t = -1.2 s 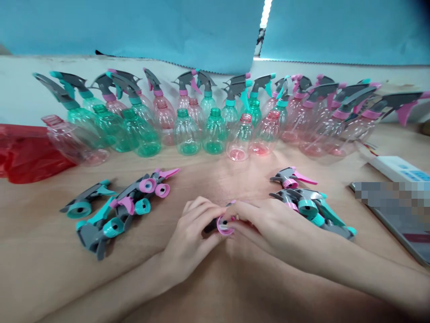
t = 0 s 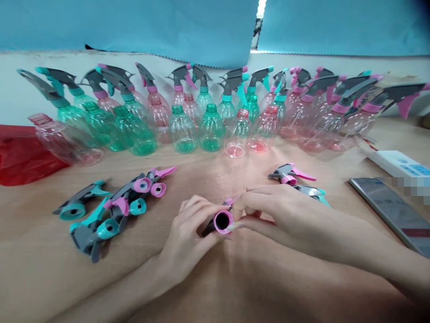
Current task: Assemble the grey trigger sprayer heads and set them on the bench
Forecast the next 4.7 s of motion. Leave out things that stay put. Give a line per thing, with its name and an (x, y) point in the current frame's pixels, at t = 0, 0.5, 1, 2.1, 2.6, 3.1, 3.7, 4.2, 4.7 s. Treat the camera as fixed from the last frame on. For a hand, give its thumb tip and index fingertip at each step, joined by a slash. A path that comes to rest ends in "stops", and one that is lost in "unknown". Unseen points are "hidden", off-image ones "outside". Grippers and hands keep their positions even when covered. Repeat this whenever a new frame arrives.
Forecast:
grey sprayer head with pink trigger and collar: (221, 222) (220, 221) (221, 224) (219, 225) (220, 226) (220, 225) (91, 175) (116, 197) (125, 191)
left hand: (231, 231)/(229, 217) (236, 236)/(234, 210) (238, 239)/(236, 212) (231, 235)/(237, 209) (232, 239)/(235, 211) (233, 237)/(235, 212) (115, 180)/(96, 152) (129, 201)/(133, 182) (244, 204)/(247, 199)
right hand: (239, 222)/(238, 229) (232, 227)/(231, 232) (238, 227)/(231, 232) (230, 236)/(232, 244) (235, 234)/(239, 243) (234, 226)/(232, 234) (233, 244)/(218, 224) (257, 250)/(249, 239) (312, 250)/(300, 236)

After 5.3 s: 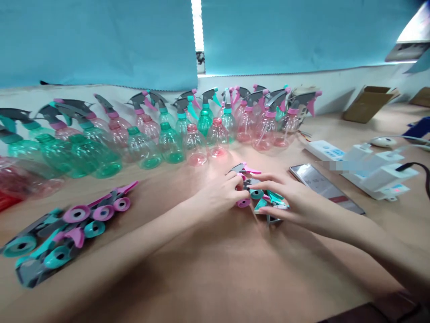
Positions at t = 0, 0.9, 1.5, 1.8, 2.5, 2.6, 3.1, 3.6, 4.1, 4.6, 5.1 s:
grey sprayer head with pink trigger and collar: (243, 197) (190, 229) (187, 231) (185, 225) (187, 221) (188, 222) (185, 220) (191, 224) (186, 225) (188, 230) (184, 229)
left hand: (245, 200)/(246, 203) (186, 239)/(193, 224) (185, 239)/(190, 239) (181, 230)/(184, 240) (182, 234)/(181, 244) (182, 234)/(181, 245) (182, 234)/(184, 238) (183, 234)/(189, 225) (183, 235)/(188, 224) (186, 238)/(188, 232) (183, 238)/(184, 229)
right hand: (262, 208)/(249, 192) (197, 239)/(199, 242) (190, 232)/(197, 238) (189, 224)/(190, 233) (196, 236)/(188, 242) (195, 235)/(188, 239) (201, 238)/(184, 241) (210, 227)/(195, 234) (193, 229)/(195, 236) (189, 235)/(192, 240) (184, 241)/(188, 233)

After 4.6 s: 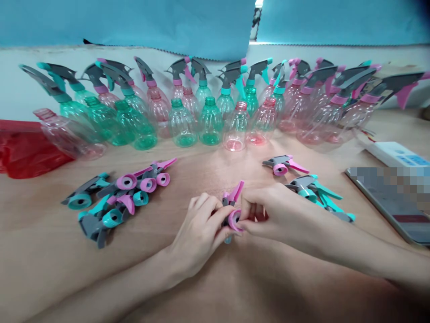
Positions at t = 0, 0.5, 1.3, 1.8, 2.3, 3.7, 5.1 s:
left hand: (234, 223)/(234, 216) (236, 222)/(231, 213) (238, 227)/(232, 214) (236, 227)/(231, 211) (235, 224)/(233, 213) (231, 221)/(230, 207) (231, 219)/(230, 208)
right hand: (242, 221)/(248, 227) (237, 226)/(245, 219) (238, 225)/(247, 217) (256, 233)/(280, 253) (258, 223)/(254, 237) (245, 221)/(243, 226) (243, 216)/(249, 224)

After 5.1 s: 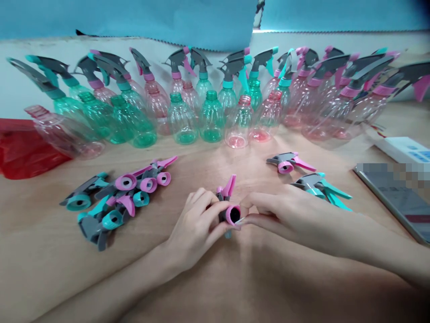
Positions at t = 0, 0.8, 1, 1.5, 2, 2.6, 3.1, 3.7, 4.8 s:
grey sprayer head with pink trigger and collar: (229, 210) (228, 207) (228, 209) (228, 211) (229, 213) (229, 212) (228, 215) (230, 215) (137, 181)
left hand: (235, 220)/(234, 208) (235, 220)/(231, 206) (235, 221)/(232, 206) (234, 222)/(233, 207) (235, 224)/(234, 213) (236, 223)/(232, 209) (234, 224)/(233, 214) (236, 226)/(231, 213) (233, 237)/(235, 237)
right hand: (249, 218)/(255, 226) (245, 218)/(242, 224) (248, 208)/(260, 224) (249, 217)/(252, 224) (245, 223)/(245, 225) (249, 217)/(257, 225) (246, 231)/(243, 232) (234, 235)/(231, 219) (141, 179)/(130, 181)

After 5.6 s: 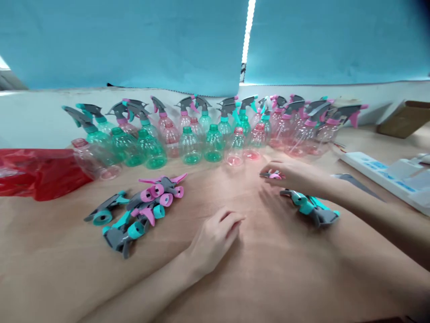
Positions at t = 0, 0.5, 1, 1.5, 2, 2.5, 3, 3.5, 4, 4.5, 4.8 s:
grey sprayer head with pink trigger and collar: (273, 175) (272, 175) (257, 194) (244, 209) (241, 212) (237, 207) (235, 206) (231, 207) (233, 207) stops
left hand: (237, 223)/(245, 222) (248, 208)/(255, 205) (265, 202)/(267, 184) (250, 213)/(255, 202) (246, 212)/(248, 208) (238, 208)/(238, 215) (237, 206)/(240, 205) (238, 206)/(240, 195) (239, 207)/(240, 193) (241, 209)/(242, 196) (243, 210)/(244, 198)
right hand: (267, 180)/(263, 176) (271, 178)/(279, 175) (273, 198)/(267, 189) (261, 204)/(260, 206) (253, 207)/(259, 205) (250, 210)/(250, 207) (248, 204)/(243, 204) (248, 199)/(246, 196) (244, 195)/(249, 193) (245, 197)/(241, 204) (247, 199)/(244, 206)

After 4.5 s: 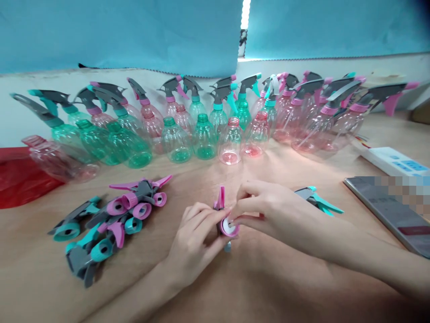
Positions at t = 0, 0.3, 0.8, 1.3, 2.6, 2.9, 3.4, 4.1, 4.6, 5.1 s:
grey sprayer head with pink trigger and collar: (226, 223) (227, 223) (228, 224) (229, 224) (223, 223) (223, 224) (225, 224) (221, 219) (65, 230) (84, 216)
left hand: (231, 230)/(233, 215) (233, 231)/(235, 218) (233, 233)/(236, 216) (234, 234)/(236, 218) (231, 228)/(230, 215) (229, 229)/(231, 214) (230, 230)/(230, 219) (224, 228)/(228, 210) (82, 232)/(92, 205) (83, 254)/(95, 227)
right hand: (235, 220)/(231, 226) (238, 223)/(234, 230) (243, 224)/(237, 235) (243, 227)/(240, 236) (232, 225)/(231, 231) (243, 228)/(238, 235) (240, 232)/(234, 230) (245, 231)/(235, 226) (230, 244)/(221, 225) (209, 258)/(205, 238)

